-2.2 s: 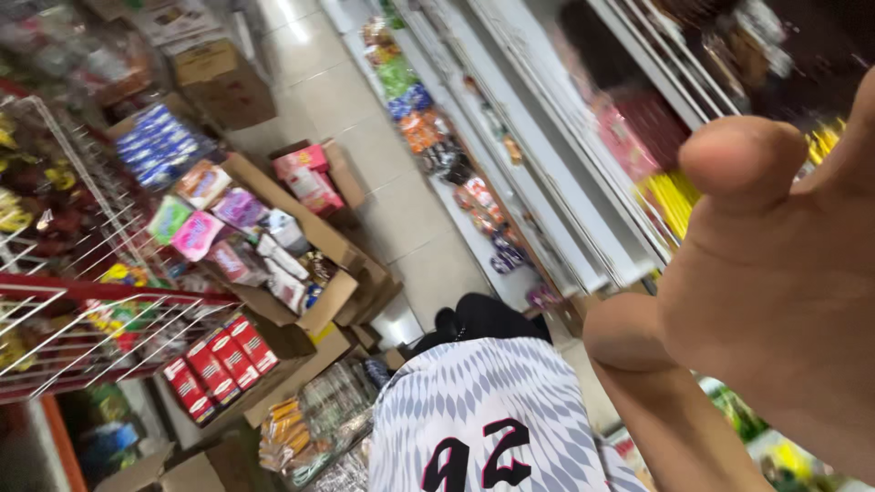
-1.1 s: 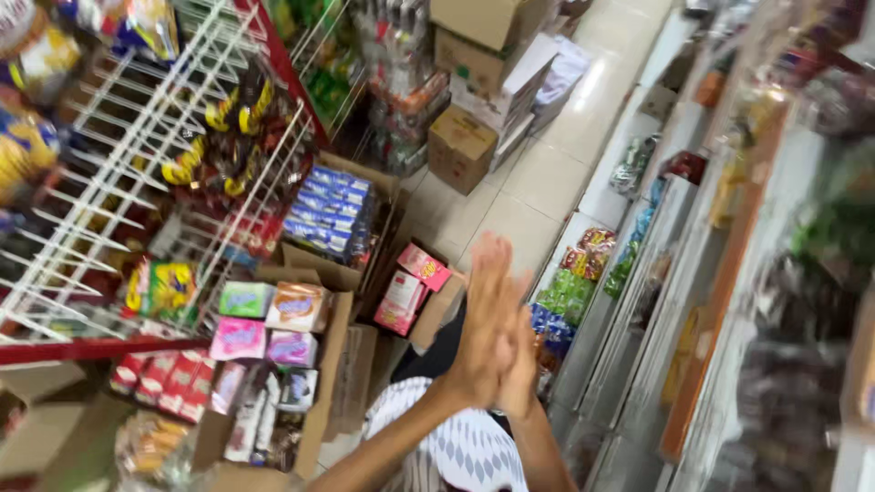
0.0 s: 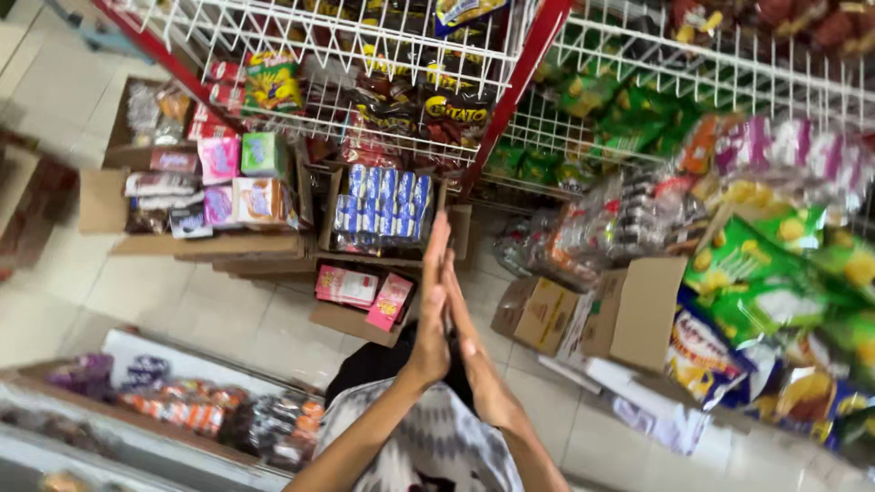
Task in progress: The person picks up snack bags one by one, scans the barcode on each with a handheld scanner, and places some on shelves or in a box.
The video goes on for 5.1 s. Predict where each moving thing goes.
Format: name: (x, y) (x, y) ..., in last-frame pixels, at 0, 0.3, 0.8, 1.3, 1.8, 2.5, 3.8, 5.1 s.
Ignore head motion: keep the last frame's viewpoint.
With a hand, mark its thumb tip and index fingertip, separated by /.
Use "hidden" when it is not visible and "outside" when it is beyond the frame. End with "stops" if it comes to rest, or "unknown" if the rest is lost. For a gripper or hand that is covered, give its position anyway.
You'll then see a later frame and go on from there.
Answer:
black handheld barcode scanner: hidden hidden hidden outside outside outside (499, 334) (433, 410)
left hand: (438, 291)/(441, 224) (483, 316)/(485, 252) (504, 268)/(528, 224) (602, 298)/(615, 234) (523, 44)/(523, 9) (517, 70)/(503, 35) (490, 359)/(508, 283) (334, 330)/(392, 304)
right hand: (479, 334)/(457, 267) (498, 272)/(485, 211) (490, 260)/(459, 231) (519, 277)/(501, 228) (547, 57)/(539, 32) (508, 116)/(519, 61) (570, 339)/(556, 342) (470, 418)/(463, 377)

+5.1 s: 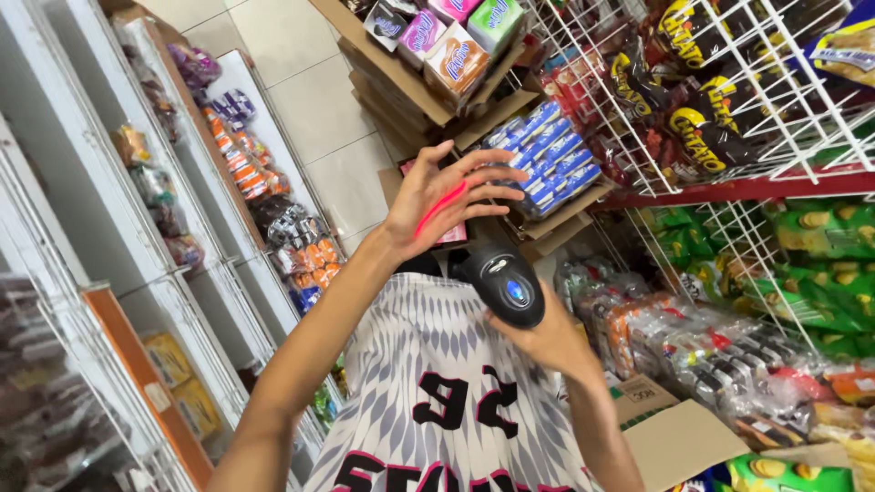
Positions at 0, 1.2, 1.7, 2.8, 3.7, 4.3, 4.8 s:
black handheld barcode scanner: (506, 287) (558, 153) outside outside outside outside outside
green Chitato Lite chip bag: outside outside outside outside outside outside (856, 384)
left hand: (447, 143)/(514, 160) (504, 60)/(533, 108) (616, 314)/(609, 344) outside outside outside outside
right hand: (491, 320)/(505, 282) (468, 204)/(493, 199) (621, 378)/(619, 397) outside outside outside outside

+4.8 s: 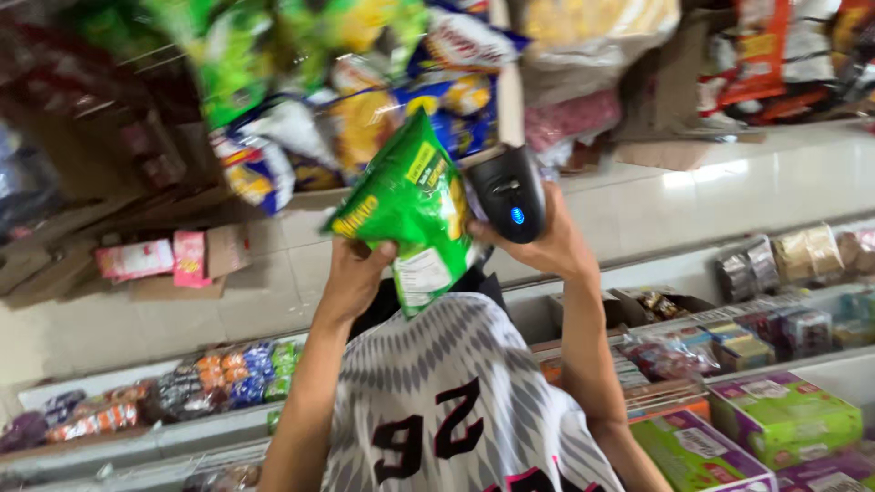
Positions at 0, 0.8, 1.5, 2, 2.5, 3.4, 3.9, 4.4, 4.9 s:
black handheld barcode scanner: (507, 195) (259, 320) (164, 357) (120, 395) (20, 331) outside (260, 203) (315, 181) (203, 231)
green Chitato Lite chip bag: (407, 212) (200, 290) (100, 321) (51, 338) outside outside (252, 247) (286, 184) (239, 167)
left hand: (399, 241)/(378, 189) (137, 395)/(101, 338) (20, 385)/(19, 367) (2, 386)/outside outside outside (81, 324)/(137, 240) (164, 225)/(170, 179) (116, 183)/(165, 156)
right hand: (480, 219)/(512, 187) (223, 337)/(227, 294) (144, 386)/(171, 363) (102, 428)/(133, 404) outside outside (204, 258)/(235, 192) (246, 207)/(289, 174) (191, 227)/(200, 192)

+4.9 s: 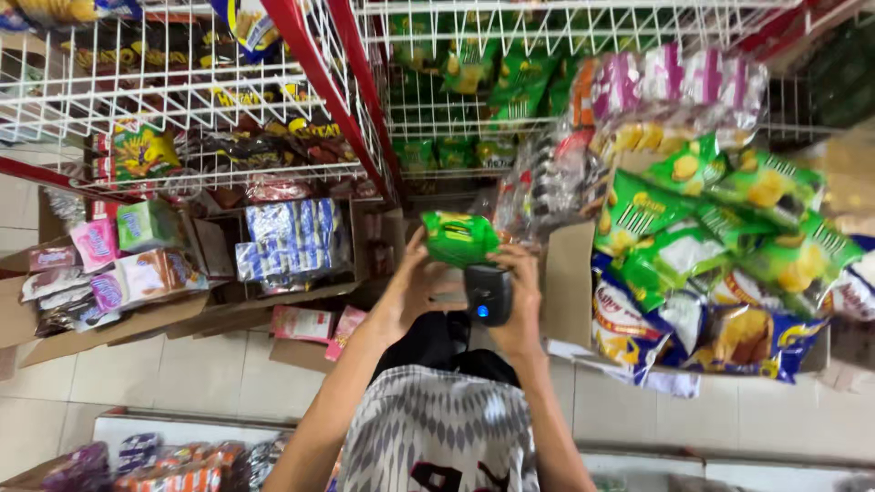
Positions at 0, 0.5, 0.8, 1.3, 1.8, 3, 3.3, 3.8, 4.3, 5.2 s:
black handheld barcode scanner: (487, 294) (430, 173) (401, 148) (372, 88) (376, 78) (604, 315) (630, 348) (680, 379) outside outside
green Chitato Lite chip bag: (459, 238) (367, 129) (345, 105) (310, 41) (315, 23) hidden hidden hidden hidden hidden
green Chitato Lite chip bag: (677, 260) (677, 260) (677, 260) (677, 260) (677, 260) (677, 260) (605, 180) (600, 290) (621, 433) outside
left hand: (424, 252)/(432, 229) (374, 153)/(363, 133) (347, 126)/(352, 117) (315, 68)/(327, 74) (311, 45)/(319, 58) (588, 186)/(578, 165) (635, 209)/(631, 154) (612, 290)/(658, 259) outside/(724, 464) outside
right hand: (471, 290)/(492, 262) (401, 183)/(421, 164) (380, 150)/(402, 124) (352, 100)/(374, 121) (352, 89)/(359, 89) (579, 294)/(580, 291) (606, 330)/(603, 329) (655, 353)/(684, 342) outside outside

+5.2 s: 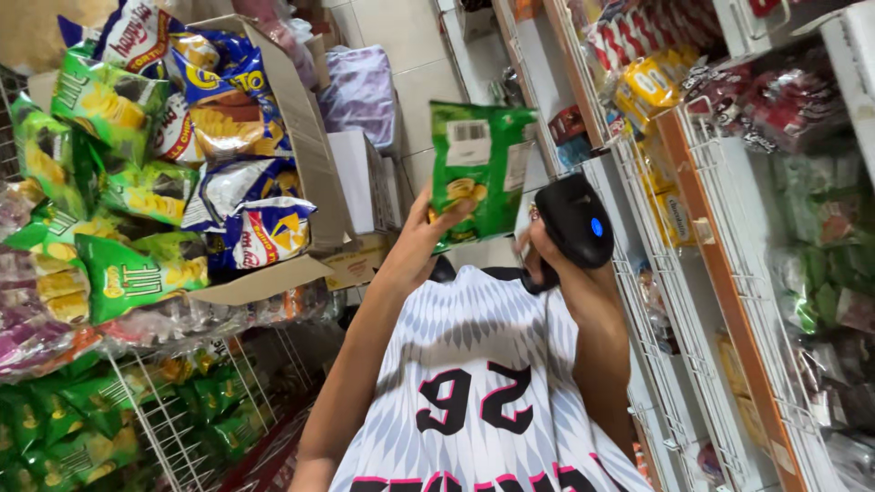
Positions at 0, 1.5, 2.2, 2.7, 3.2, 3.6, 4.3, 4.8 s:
black handheld barcode scanner: (574, 223) (246, 363) (133, 329) (12, 446) outside outside (38, 473) outside
green Chitato Lite chip bag: (479, 171) (240, 369) (81, 408) outside outside outside outside outside
left hand: (465, 206)/(458, 170) (254, 385)/(278, 354) (98, 425)/(98, 430) outside outside outside outside outside
right hand: (539, 232)/(539, 222) (235, 402)/(216, 370) (130, 372)/(138, 345) (26, 483)/(31, 461) outside outside outside (22, 484)/(9, 487)

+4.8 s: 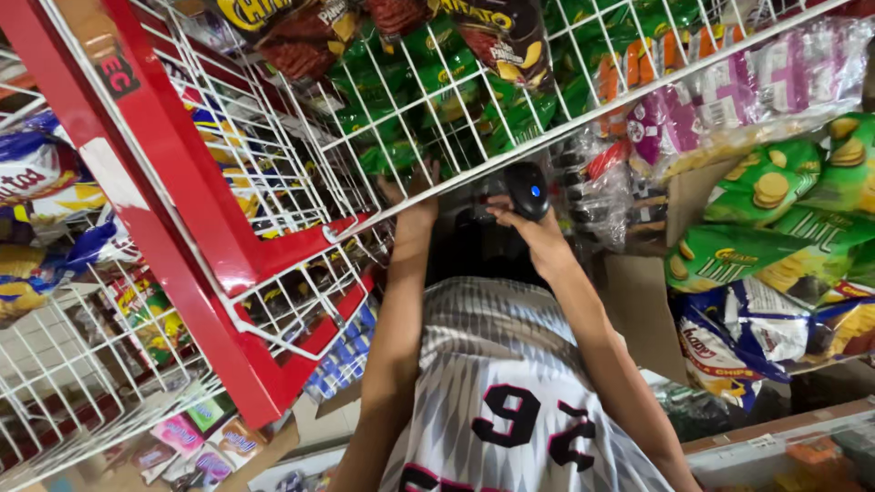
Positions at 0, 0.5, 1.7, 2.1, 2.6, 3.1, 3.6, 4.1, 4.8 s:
black handheld barcode scanner: (526, 190) (516, 187) (849, 424) (757, 352) (753, 361) (825, 487) outside outside outside
green Chitato Lite chip bag: (391, 153) (345, 151) hidden hidden hidden hidden hidden hidden hidden
green Chitato Lite chip bag: (734, 258) (734, 258) (734, 258) (667, 199) (625, 266) (745, 418) outside (592, 467) outside
left hand: (367, 171)/(410, 151) (360, 159)/(354, 164) (859, 303)/(868, 287) (716, 230)/(628, 181) (644, 290)/(589, 240) (751, 418)/(765, 409) outside outside/(567, 442) outside
right hand: (500, 217)/(497, 201) (496, 214)/(492, 199) (795, 402)/(790, 409) (716, 357)/(718, 363) (699, 358)/(716, 358) (784, 474)/(797, 454) outside outside outside

